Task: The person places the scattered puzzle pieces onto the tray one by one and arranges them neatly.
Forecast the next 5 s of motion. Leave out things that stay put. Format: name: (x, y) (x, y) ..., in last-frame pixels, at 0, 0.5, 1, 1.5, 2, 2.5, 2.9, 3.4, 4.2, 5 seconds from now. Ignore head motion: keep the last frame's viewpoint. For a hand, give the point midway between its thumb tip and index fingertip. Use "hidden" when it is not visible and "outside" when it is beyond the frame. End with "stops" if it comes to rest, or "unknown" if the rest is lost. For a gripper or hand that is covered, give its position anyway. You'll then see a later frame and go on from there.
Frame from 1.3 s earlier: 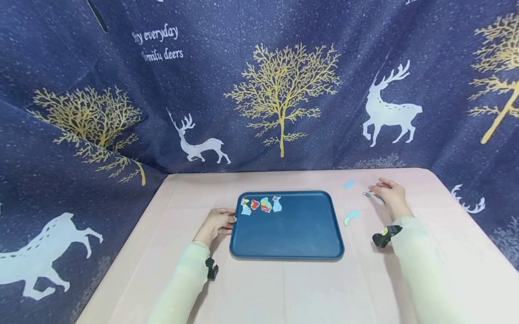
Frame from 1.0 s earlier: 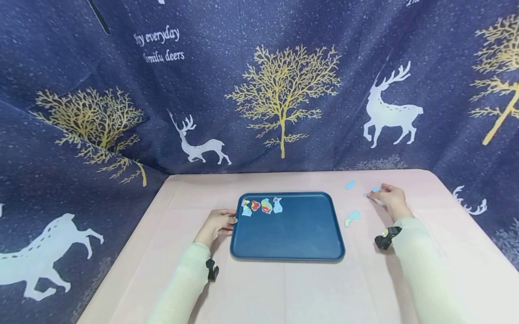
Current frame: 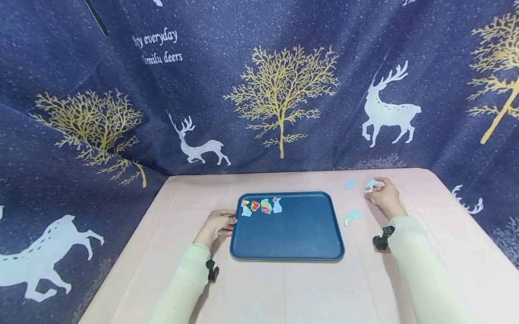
light blue puzzle piece with red and white pattern: (370, 185) (368, 185) (359, 183) (339, 181) (319, 181) (300, 187) (289, 197) (285, 203) stops
right hand: (371, 187) (371, 183) (362, 179) (344, 177) (326, 178) (304, 184) (292, 192) (287, 198) stops

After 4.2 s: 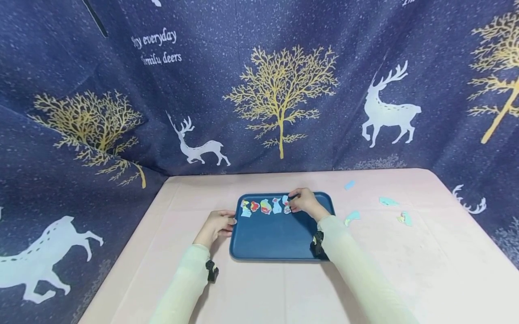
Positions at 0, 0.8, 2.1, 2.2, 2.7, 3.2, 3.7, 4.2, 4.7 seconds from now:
right hand: (288, 201) (290, 198) (383, 187) (387, 189) (390, 199) (388, 200) (388, 200) (390, 199) (387, 195)

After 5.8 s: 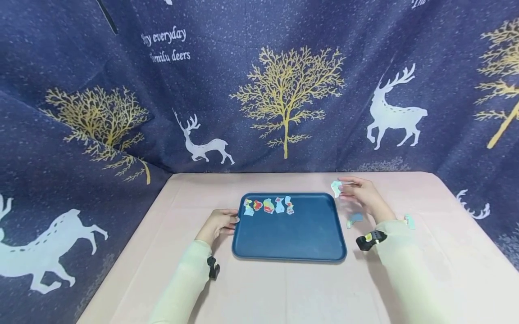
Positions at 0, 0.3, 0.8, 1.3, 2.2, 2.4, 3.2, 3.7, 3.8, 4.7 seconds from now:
light blue puzzle piece: (337, 188) (322, 191) (306, 196) (300, 202) stops
right hand: (341, 184) (326, 187) (310, 193) (303, 198) (301, 201) (301, 201) (311, 191) (339, 188) (342, 189) (358, 212)

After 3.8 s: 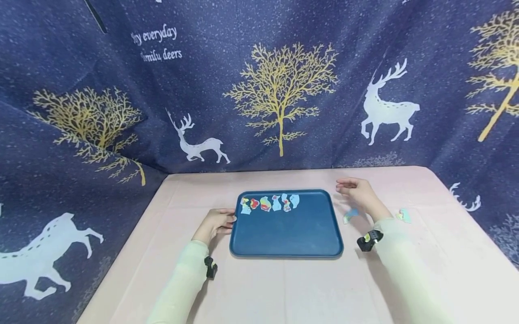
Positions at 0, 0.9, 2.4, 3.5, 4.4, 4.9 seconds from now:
curved green and blue puzzle piece: (351, 215) (351, 215) (351, 207) (336, 191) (309, 195) (305, 199)
right hand: (338, 185) (354, 208) (357, 207) (340, 189) (310, 195) (307, 199)

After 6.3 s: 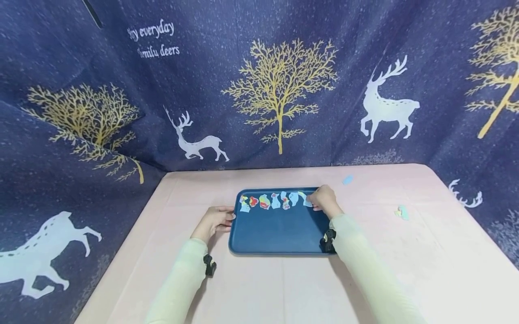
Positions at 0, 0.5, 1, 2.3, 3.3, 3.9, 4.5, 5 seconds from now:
blue and yellow puzzle piece: (402, 212) (402, 212) (402, 212) (402, 212) (401, 211) (389, 207) (377, 202) (354, 194)
right hand: (309, 201) (313, 189) (343, 183) (408, 205) (406, 213) unknown

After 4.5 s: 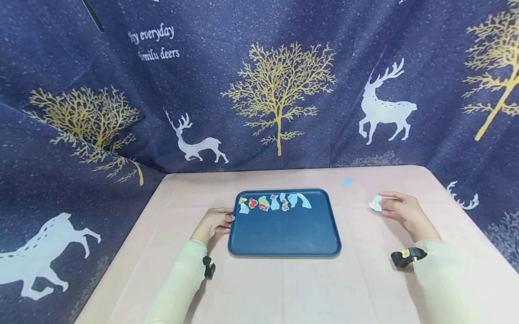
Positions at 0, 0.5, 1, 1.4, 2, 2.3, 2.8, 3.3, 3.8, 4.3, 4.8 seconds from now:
blue and yellow puzzle piece: (375, 203) (352, 195) (336, 193) (324, 192) (313, 193) (314, 194) stops
right hand: (379, 200) (356, 191) (340, 188) (328, 187) (318, 189) (318, 191) (318, 193) (318, 192) (325, 184) (341, 175) (354, 174)

